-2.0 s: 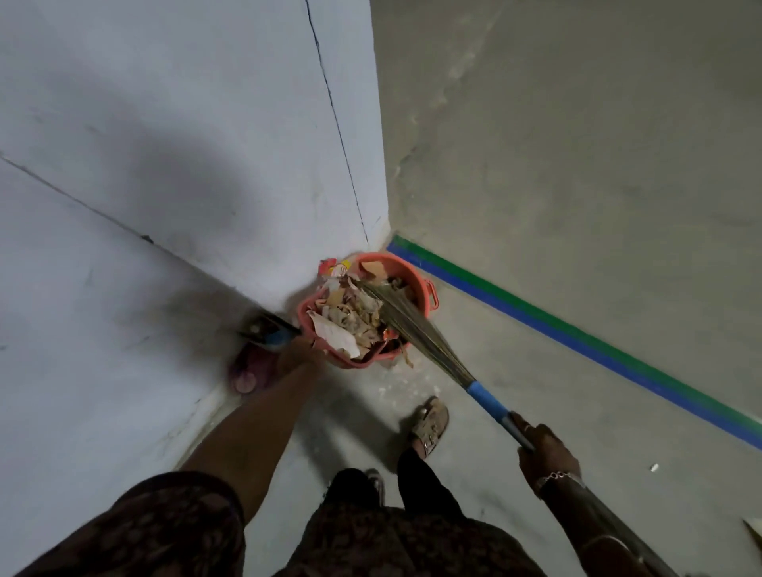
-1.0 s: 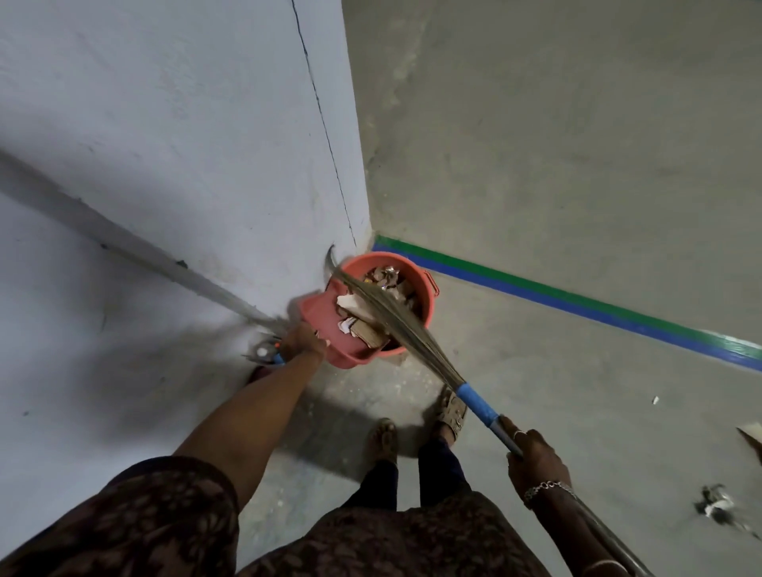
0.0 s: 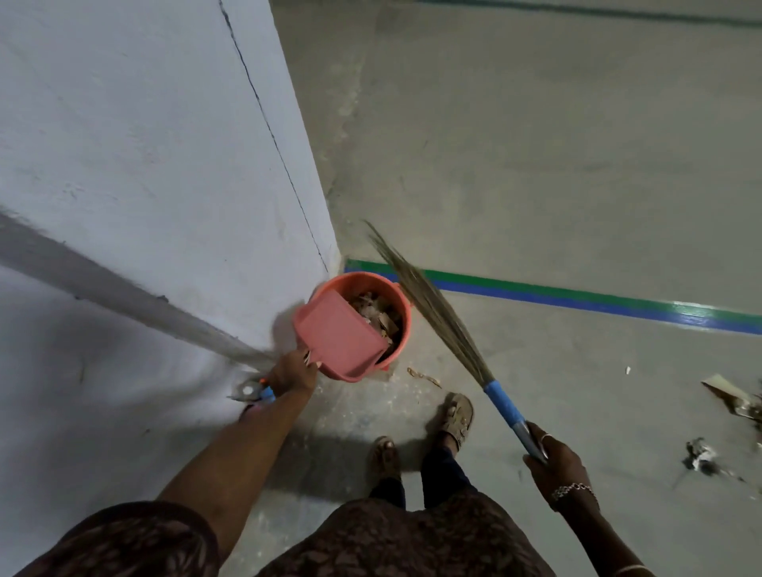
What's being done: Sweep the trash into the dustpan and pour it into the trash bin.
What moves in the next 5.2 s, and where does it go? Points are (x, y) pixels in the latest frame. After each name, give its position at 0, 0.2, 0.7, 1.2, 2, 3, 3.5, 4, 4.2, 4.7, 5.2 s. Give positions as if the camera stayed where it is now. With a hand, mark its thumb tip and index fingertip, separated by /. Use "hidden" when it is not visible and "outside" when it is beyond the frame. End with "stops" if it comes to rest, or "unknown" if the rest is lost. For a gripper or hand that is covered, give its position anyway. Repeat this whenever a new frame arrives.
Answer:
pink plastic dustpan: (341, 338) (352, 345) (398, 376) (419, 372) (536, 389) (682, 362) (688, 317) (744, 335) (743, 353) outside outside
grass broom with blue and grey handle: (497, 395) (516, 405) (485, 424) (509, 441) (612, 479) outside outside outside outside outside outside
left hand: (317, 361)/(306, 361) (323, 388)/(319, 370) (367, 402)/(360, 392) (389, 392)/(388, 376) (497, 393)/(497, 385) (654, 367)/(643, 352) (664, 317)/(653, 307) (712, 321)/(704, 313) (712, 337)/(703, 328) (743, 378)/(726, 370) outside
right hand: (528, 467)/(529, 429) (536, 470)/(539, 441) (491, 454)/(495, 456) (502, 459)/(507, 462) (605, 514)/(608, 509) outside outside outside outside outside outside

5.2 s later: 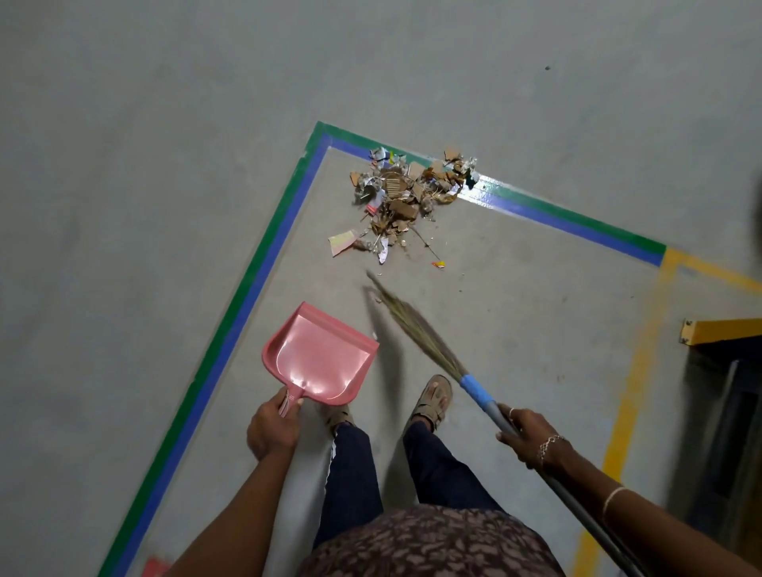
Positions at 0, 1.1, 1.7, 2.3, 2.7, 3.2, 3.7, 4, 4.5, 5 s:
pink plastic dustpan: (319, 356) (319, 369) (337, 365) (364, 349) (352, 340) (362, 304) (371, 254) (376, 244) (358, 245) (338, 255)
grass broom with blue and grey handle: (475, 389) (438, 376) (482, 341) (519, 367) (464, 317) (518, 293) (529, 215) (536, 194) (522, 184) (498, 228)
left hand: (301, 404)/(289, 395) (302, 419)/(292, 414) (314, 413)/(303, 411) (336, 392)/(323, 390) (329, 387)/(316, 375) (342, 344)/(329, 337) (357, 280)/(341, 283) (359, 266)/(348, 271) (348, 254)/(339, 268) (327, 265)/(318, 272)
right hand: (502, 437)/(502, 414) (463, 406)/(461, 396) (503, 385)/(502, 365) (518, 399)/(525, 397) (466, 350)/(471, 347) (527, 333)/(534, 315) (534, 247)/(541, 241) (546, 224)/(552, 223) (536, 210)/(537, 203) (513, 255)/(511, 240)

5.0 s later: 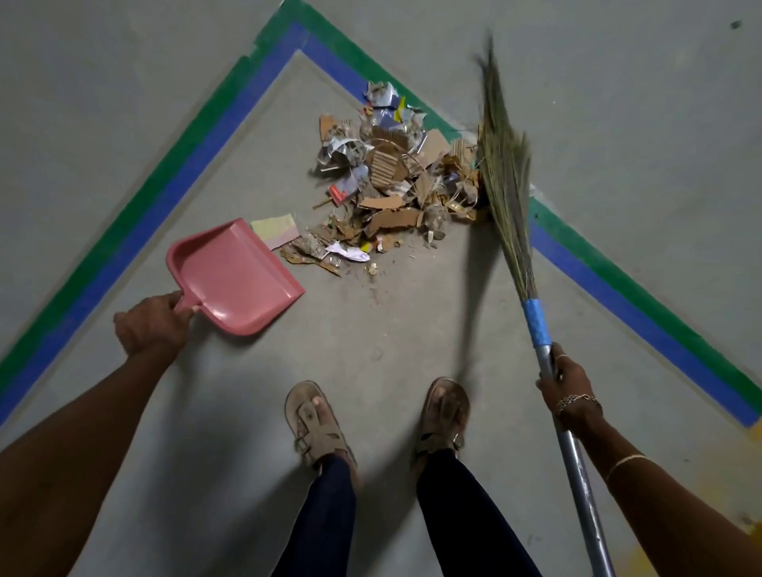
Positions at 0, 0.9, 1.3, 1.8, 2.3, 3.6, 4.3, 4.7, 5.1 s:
pink plastic dustpan: (233, 277) (263, 263) (262, 266) (265, 273) (245, 281) hidden hidden hidden hidden
grass broom with blue and grey handle: (535, 319) (485, 309) (439, 321) (432, 345) (467, 374) hidden hidden hidden hidden
pile of cardboard scraps and wrappers: (393, 178) (329, 211) (309, 224) (296, 252) (290, 252) (90, 322) outside outside outside
left hand: (196, 300)/(183, 302) (232, 286)/(228, 283) (234, 288)/(229, 283) (245, 292)/(233, 287) (222, 318)/(207, 312) unknown
right hand: (541, 385)/(548, 351) (503, 379)/(508, 339) (481, 376)/(468, 335) (475, 403)/(462, 358) (537, 465)/(515, 398) unknown

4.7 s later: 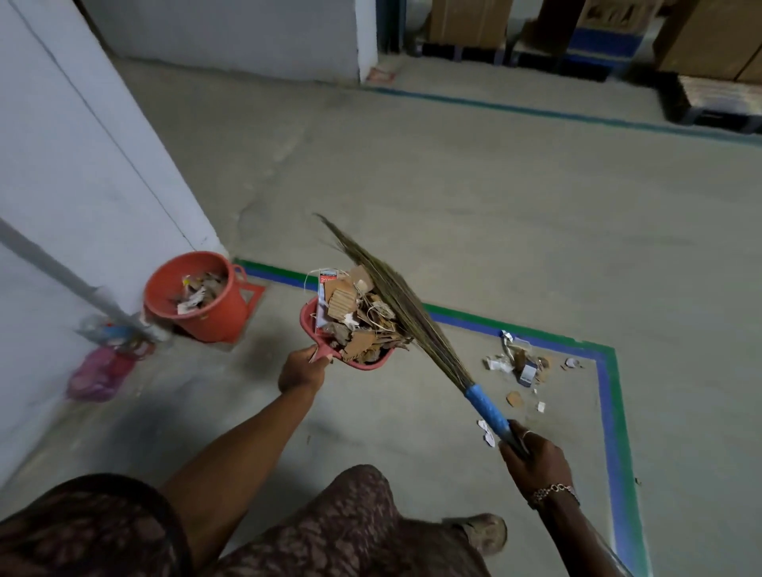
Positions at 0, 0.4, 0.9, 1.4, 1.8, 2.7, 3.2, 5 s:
pink plastic dustpan: (344, 331) (245, 341) (169, 321) (127, 291) (114, 268) (131, 270) (141, 275) (109, 271)
grass broom with blue and grey handle: (481, 400) (380, 377) (296, 318) (247, 269) (212, 257) (212, 260) (208, 279) (200, 283)
pile of cardboard scraps and wrappers: (356, 316) (275, 324) (198, 318) (158, 301) (158, 286) (173, 293) (184, 294) (190, 291)
left hand: (332, 355)/(326, 356) (235, 366)/(227, 366) (160, 339)/(155, 352) (123, 307)/(109, 326) (101, 283)/(105, 299) (120, 279)/(118, 289) (132, 283)/(128, 291) (88, 280)/(85, 282)
right hand: (501, 449)/(509, 426) (402, 416)/(409, 392) (319, 341)/(323, 326) (270, 284)/(269, 274) (228, 270)/(233, 261) (219, 269)/(227, 262) (217, 288)/(224, 281) (203, 300)/(215, 287)

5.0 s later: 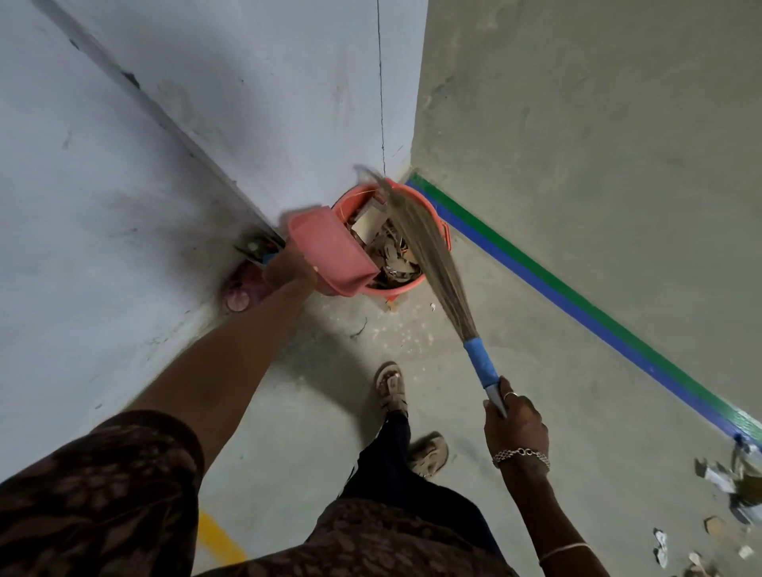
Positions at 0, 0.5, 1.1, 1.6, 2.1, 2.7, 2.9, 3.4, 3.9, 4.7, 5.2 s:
pink plastic dustpan: (331, 251) (349, 292) (311, 358) (278, 379) (298, 379) (319, 364) (311, 362) (334, 371) (427, 387) (466, 328) (532, 309)
grass broom with blue and grey handle: (477, 355) (484, 427) (489, 488) (397, 448) (397, 439) (428, 426) (390, 398) (433, 448) (552, 473) (529, 345) (638, 416)
left hand: (306, 264)/(298, 258) (328, 313)/(306, 309) (277, 394)/(261, 389) (240, 414)/(233, 407) (259, 397)/(252, 393) (281, 381)/(269, 384) (276, 381)/(265, 387) (299, 390)/(288, 392) (394, 403)/(380, 388) (435, 338)/(428, 321) (500, 311)/(494, 305)
right hand: (489, 404)/(503, 378) (492, 489)/(508, 458) (481, 542)/(495, 524) (400, 474)/(403, 485) (392, 459)/(389, 464) (413, 443)/(417, 441) (382, 417)/(377, 419) (424, 463)/(417, 473) (518, 494)/(538, 489) (505, 366)/(509, 360) (600, 415)/(600, 420)

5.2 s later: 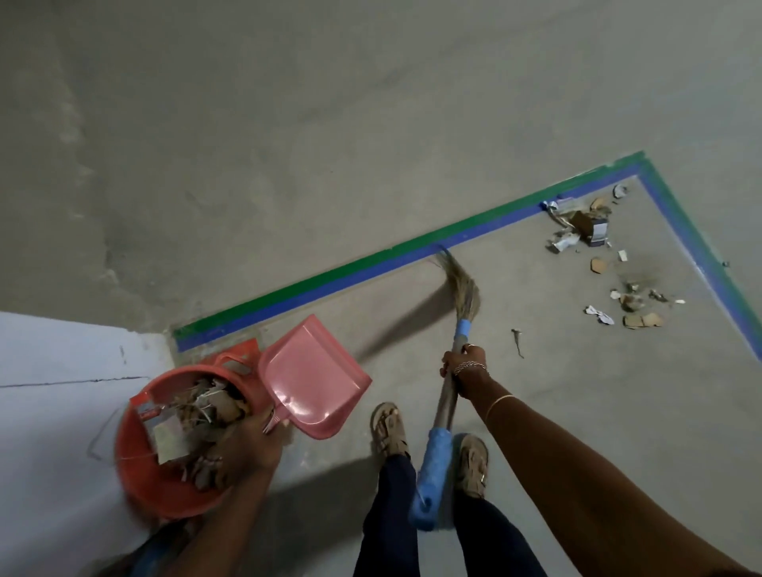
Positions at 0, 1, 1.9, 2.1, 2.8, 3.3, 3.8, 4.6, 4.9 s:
pink plastic dustpan: (312, 378) (471, 376) (540, 319) (547, 308) (614, 297) (663, 298) (719, 315) (724, 318) (687, 301)
grass broom with blue and grey handle: (463, 328) (626, 393) (634, 341) (672, 330) (734, 395) outside outside outside outside
small bunch of paper and cardboard bits: (587, 228) (587, 228) (587, 228) (587, 228) (587, 228) outside outside outside outside
left hand: (290, 421)/(285, 417) (449, 405)/(432, 397) (523, 341)/(502, 337) (529, 332)/(511, 333) (592, 313)/(577, 309) (645, 308)/(622, 298) (698, 330)/(676, 312) (708, 332)/(682, 324) (668, 315)/(648, 304)
right hand: (447, 361)/(454, 359) (622, 441)/(623, 437) (640, 380)/(626, 370) (676, 375)/(670, 361) outside/(751, 433) outside outside outside outside

